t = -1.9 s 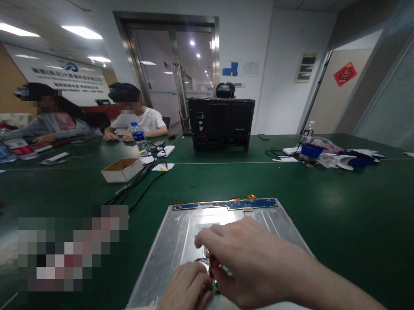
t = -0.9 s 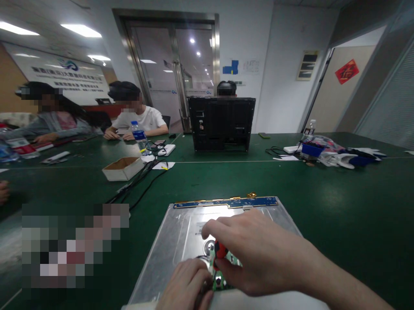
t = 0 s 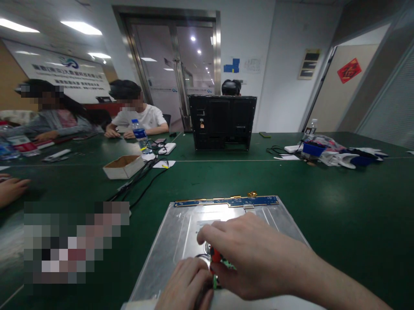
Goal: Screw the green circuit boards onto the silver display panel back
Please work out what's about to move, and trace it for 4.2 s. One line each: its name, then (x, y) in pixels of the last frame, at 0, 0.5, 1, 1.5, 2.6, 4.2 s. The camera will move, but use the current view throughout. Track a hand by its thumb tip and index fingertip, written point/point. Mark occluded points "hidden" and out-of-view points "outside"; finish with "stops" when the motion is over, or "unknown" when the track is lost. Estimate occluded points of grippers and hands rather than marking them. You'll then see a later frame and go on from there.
right hand: (218, 265)/(211, 256) (218, 267)/(211, 256) (210, 267)/(212, 256) (210, 270)/(214, 258) (208, 270)/(215, 250) (214, 269)/(214, 259)

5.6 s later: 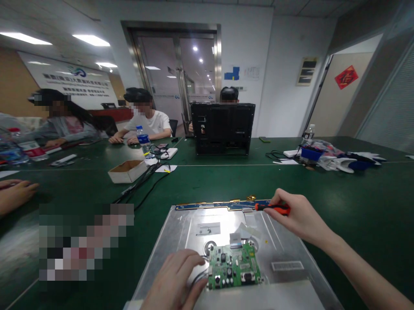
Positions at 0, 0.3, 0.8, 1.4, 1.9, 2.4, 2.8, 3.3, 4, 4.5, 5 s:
orange and black screwdriver: (267, 208) (269, 211) (269, 214) (272, 209) stops
small metal screw: hidden hidden hidden hidden hidden hidden hidden (254, 241) hidden hidden (249, 230)
left hand: (199, 272)/(203, 261) (198, 241)/(203, 235) (209, 231)/(206, 234) (240, 237)/(242, 240) (250, 241)/(252, 245) (249, 241)/(253, 245) (250, 242)/(252, 244) (249, 245)/(252, 242) (253, 239)/(257, 235) (253, 244)/(257, 247) (244, 232)/(246, 233)
right hand: (265, 209)/(273, 210) (270, 209)/(270, 202) (270, 213)/(270, 204) (273, 209)/(274, 201) (274, 210)/(274, 204) (275, 210)/(275, 203) (276, 208)/(277, 202) (277, 209)/(277, 202) (277, 208)/(278, 202) stops

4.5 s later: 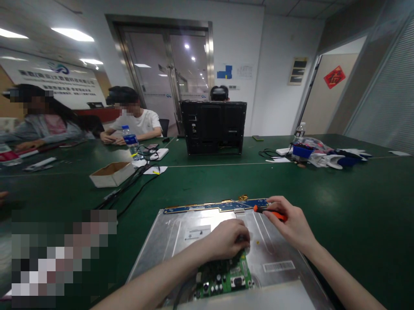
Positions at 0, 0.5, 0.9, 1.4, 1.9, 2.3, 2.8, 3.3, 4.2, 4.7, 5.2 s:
orange and black screwdriver: (264, 211) (265, 210) (265, 210) (265, 211) (265, 211) (265, 210) (265, 211) (265, 210) (275, 207) (274, 214) (260, 217)
small metal screw: hidden (239, 232) (240, 236) (242, 241) (243, 247) stops
left hand: (244, 246)/(248, 249) (234, 234)/(237, 235) (241, 242)/(242, 243) (245, 249)/(246, 248) (240, 248)/(244, 248) (239, 250)/(241, 249) (239, 248)/(241, 247) (240, 247)/(244, 248) (240, 253)/(245, 251) stops
right hand: (266, 212)/(265, 205) (266, 211)/(266, 205) (267, 212)/(266, 205) (266, 212)/(266, 206) (266, 211)/(266, 206) (266, 211)/(265, 206) (266, 212)/(266, 206) (266, 212)/(266, 206) (273, 202)/(279, 196) (273, 207)/(276, 195) (258, 212)/(257, 198)

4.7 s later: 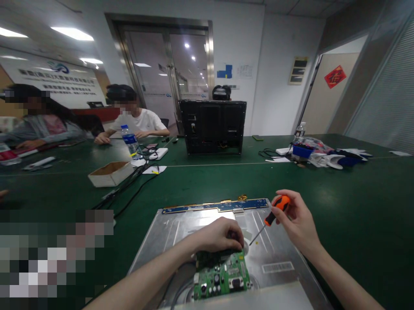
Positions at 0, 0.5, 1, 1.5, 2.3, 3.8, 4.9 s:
orange and black screwdriver: (273, 214) (259, 217) (265, 220) (259, 221) (254, 218) (249, 221) (248, 218)
right hand: (272, 207)/(275, 195) (257, 212)/(256, 198) (265, 214)/(265, 200) (259, 217)/(258, 202) (252, 223)/(254, 194) (246, 228)/(253, 200) (252, 228)/(251, 198)

